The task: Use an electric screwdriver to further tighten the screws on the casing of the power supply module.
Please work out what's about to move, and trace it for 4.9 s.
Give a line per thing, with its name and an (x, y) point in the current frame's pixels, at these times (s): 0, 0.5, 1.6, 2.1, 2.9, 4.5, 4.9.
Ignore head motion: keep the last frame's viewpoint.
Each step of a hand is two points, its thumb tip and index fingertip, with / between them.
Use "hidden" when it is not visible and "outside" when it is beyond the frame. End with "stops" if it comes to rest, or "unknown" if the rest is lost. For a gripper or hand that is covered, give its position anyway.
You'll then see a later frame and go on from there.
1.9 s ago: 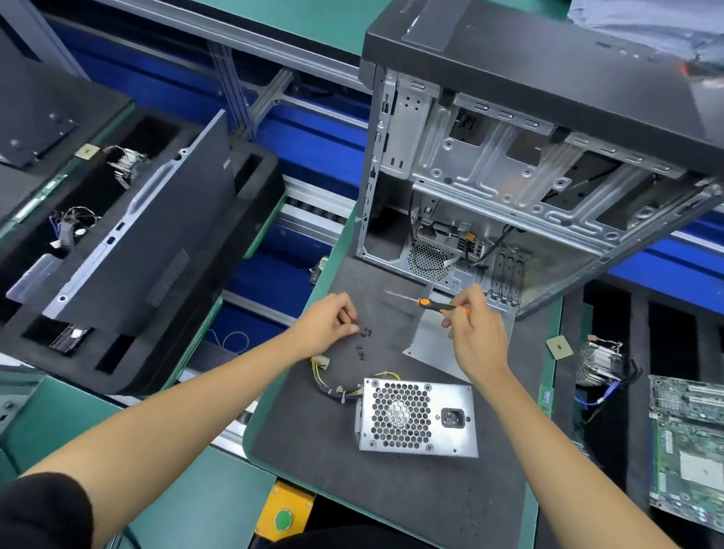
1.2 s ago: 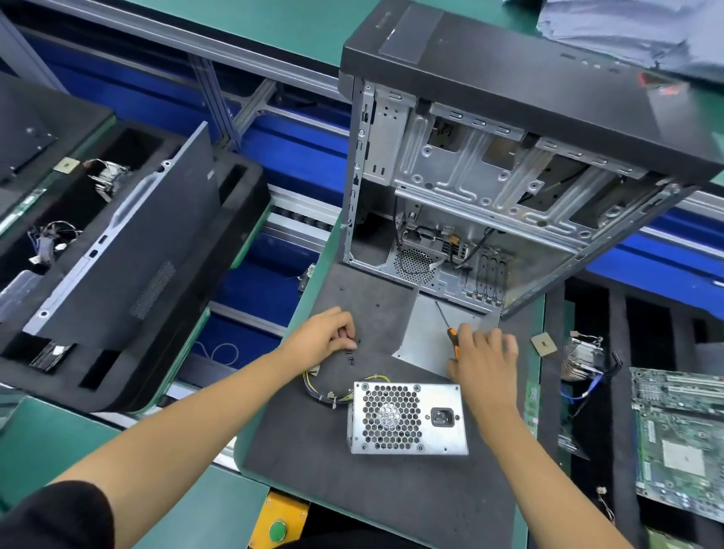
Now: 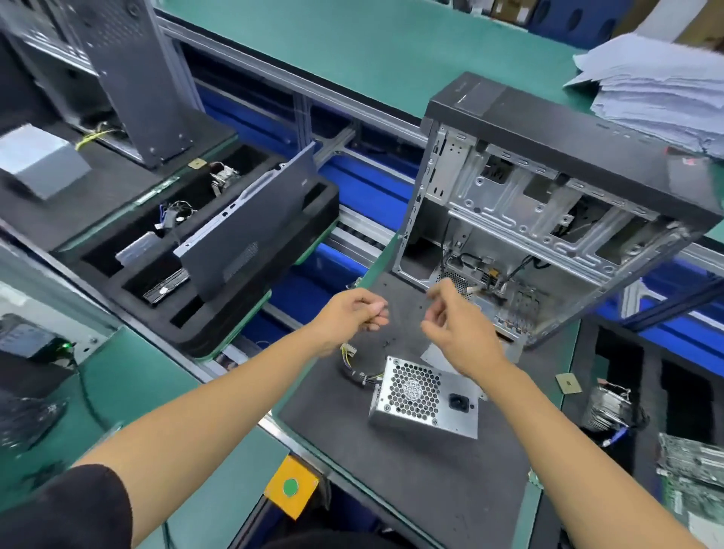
black corded electric screwdriver: hidden outside outside outside outside (13, 417) (33, 429)
left hand: (378, 308)/(383, 309) (349, 389)/(372, 391) outside outside outside (96, 369)/(30, 371) (160, 354)/(71, 348)
right hand: (424, 323)/(424, 301) (353, 411)/(358, 401) (241, 430)/(233, 438) (253, 412)/(249, 426) (296, 384)/(297, 387) (403, 378)/(412, 373) (415, 370)/(427, 379)

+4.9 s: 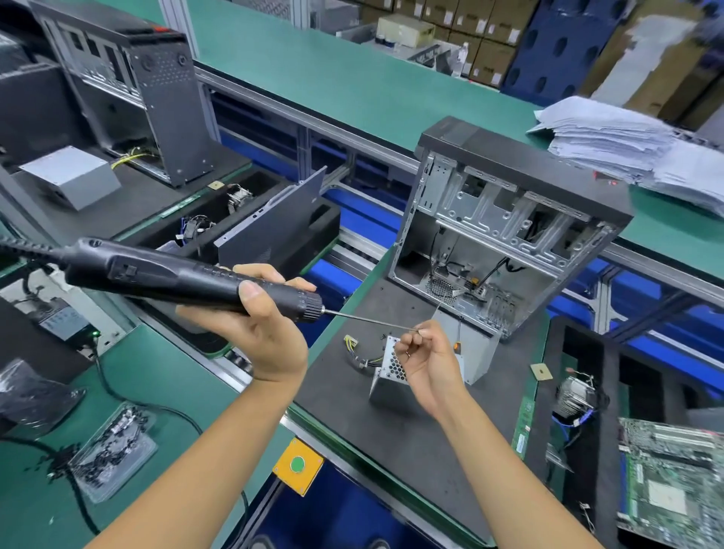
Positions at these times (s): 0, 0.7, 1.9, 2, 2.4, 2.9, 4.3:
black corded electric screwdriver: (204, 284) (232, 269) (528, 226) (536, 220) (556, 210) (577, 216) (568, 221)
small black screw: (414, 331) hidden hidden hidden hidden hidden (431, 309)
left hand: (246, 277)/(199, 261) (275, 264)/(227, 246) (515, 378)/(516, 335) (443, 354)/(441, 343) (367, 289)/(366, 287) (425, 331)/(413, 339) (432, 349)/(432, 357)
right hand: (413, 334)/(423, 336) (467, 345)/(461, 329) (479, 267)/(511, 225) (487, 256)/(516, 215) (512, 236)/(514, 207) (523, 234)/(528, 215) (517, 236)/(520, 228)

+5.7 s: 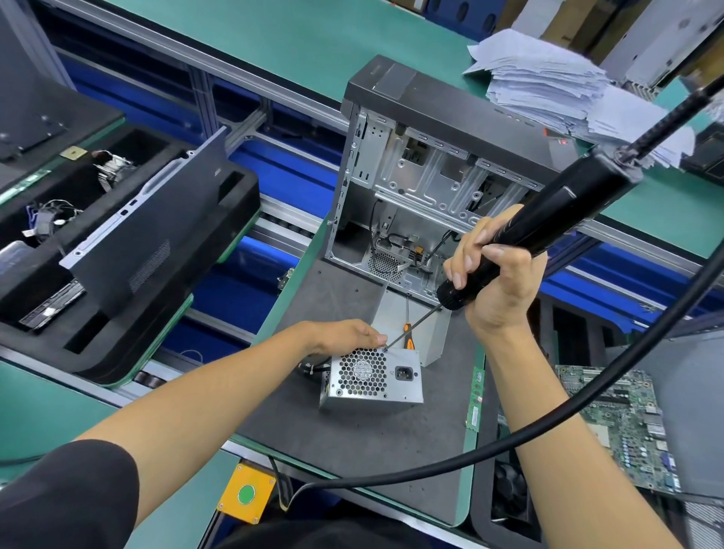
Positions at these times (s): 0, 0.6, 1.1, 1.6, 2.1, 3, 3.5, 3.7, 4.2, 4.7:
black corded electric screwdriver: (532, 230) (504, 225) (500, 219) (491, 221) (485, 224) (500, 231) (497, 238) (513, 242) (560, 242) (593, 241)
left hand: (387, 339)/(385, 349) (383, 344)/(384, 351) (381, 344)/(383, 350) (381, 347)/(385, 355) (380, 347)/(379, 346) (289, 327)/(282, 329) (329, 331)/(324, 315) (325, 332)/(326, 319) (334, 306)/(339, 310) (383, 354)/(383, 350)
right hand: (474, 243)/(475, 240) (456, 239)/(457, 203) (463, 220)/(462, 190) (451, 234)/(448, 213) (451, 236)/(439, 218) (468, 243)/(456, 218) (463, 251)/(451, 227) (475, 254)/(461, 228) (519, 253)/(508, 227) (545, 250)/(538, 221)

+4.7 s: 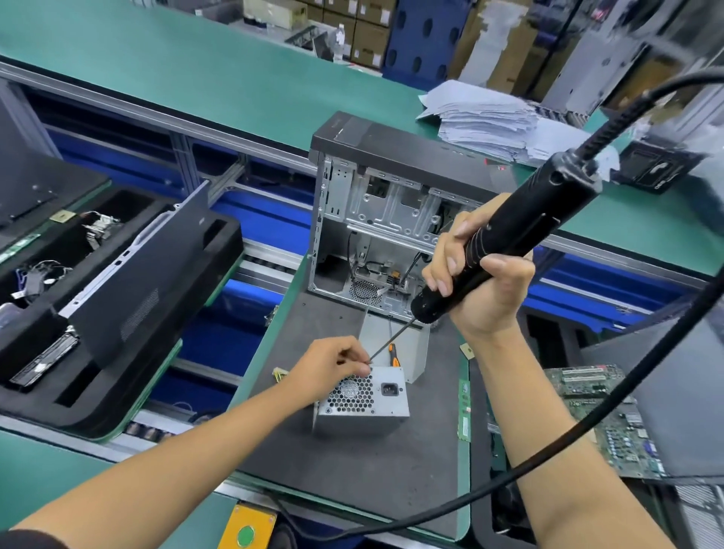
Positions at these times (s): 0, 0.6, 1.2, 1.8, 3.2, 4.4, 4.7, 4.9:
black corded electric screwdriver: (498, 240) (497, 264) (481, 292) (481, 294) (459, 282) (493, 265) (489, 266) (486, 264)
small black screw: (369, 362) (373, 382) (373, 401) (369, 405) (374, 410) stops
left hand: (367, 371)/(367, 366) (380, 396)/(371, 387) (383, 417)/(372, 402) (377, 418)/(378, 401) (346, 372)/(343, 372) (318, 367)/(323, 361) (320, 365)/(322, 365) (318, 331)/(318, 328)
right hand: (468, 251)/(456, 230) (459, 282)/(448, 257) (443, 311)/(433, 288) (443, 309)/(435, 286) (425, 300)/(416, 283) (471, 284)/(455, 265) (464, 280)/(450, 263) (463, 276)/(447, 257)

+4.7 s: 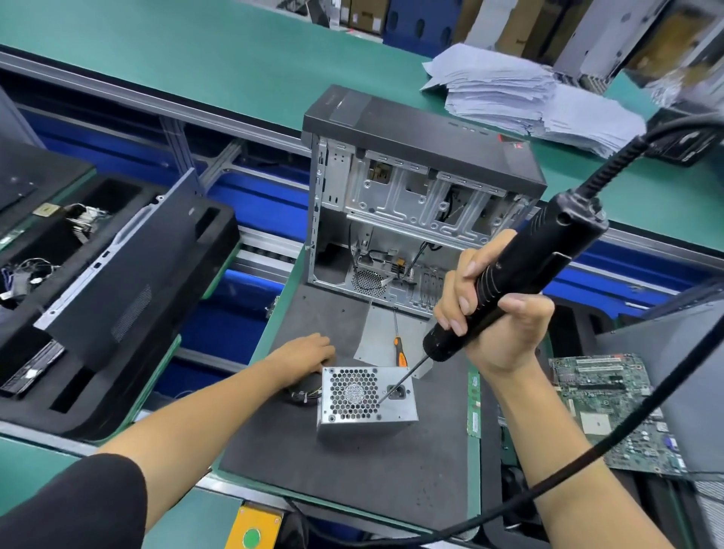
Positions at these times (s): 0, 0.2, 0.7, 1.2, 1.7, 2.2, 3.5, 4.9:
black corded electric screwdriver: (512, 275) (510, 274) (501, 256) (479, 255) (476, 242) (475, 246) (380, 244) (375, 238)
small black screw: hidden hidden (352, 376) (347, 376) (340, 372) (335, 377) (337, 371) (312, 388)
left hand: (322, 363)/(324, 363) (319, 329)/(318, 326) (347, 386)/(342, 379) (343, 383)/(343, 378) (333, 377)/(338, 378) (325, 376)/(336, 383) (330, 370)/(333, 373) (326, 370)/(327, 356)
right hand: (482, 291)/(465, 270) (481, 287)/(463, 265) (464, 271)/(449, 247) (449, 269)/(428, 248) (443, 254)/(421, 236) (442, 259)/(419, 241) (342, 270)/(330, 246) (341, 259)/(331, 243)

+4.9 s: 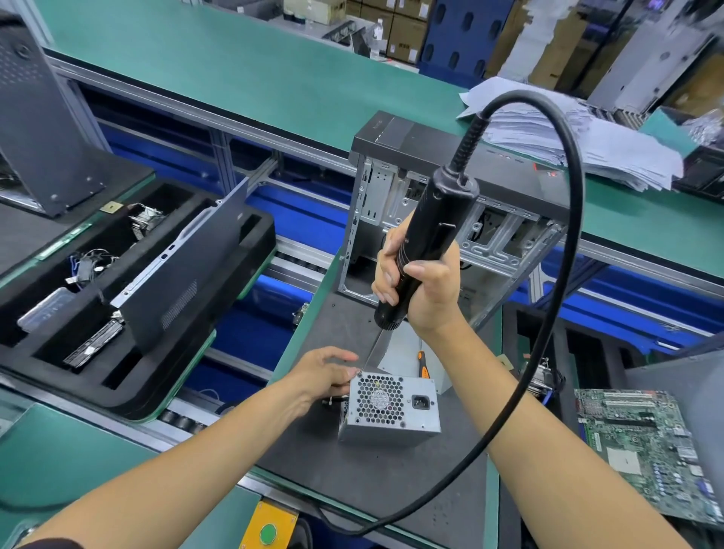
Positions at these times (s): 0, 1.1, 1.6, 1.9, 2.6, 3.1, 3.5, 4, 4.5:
black corded electric screwdriver: (425, 246) (489, 268) (491, 272) (506, 269) (494, 265) (486, 283) (463, 302) (454, 298) (442, 300)
small black screw: hidden hidden hidden hidden (357, 381) (362, 404) (364, 416) (361, 416) (350, 442)
left hand: (354, 374)/(355, 361) (344, 366)/(346, 350) (342, 352)/(341, 353) (334, 357)/(342, 355) (352, 387)/(351, 382) (360, 410)/(357, 403) (363, 422)/(356, 418) (361, 424)/(361, 415) (356, 401)/(353, 397)
right hand: (393, 262)/(385, 248) (462, 287)/(445, 263) (463, 289)/(446, 267) (470, 287)/(458, 263) (456, 282)/(436, 264) (445, 304)/(426, 277) (430, 321)/(412, 299) (419, 319)/(402, 295) (408, 321)/(392, 303)

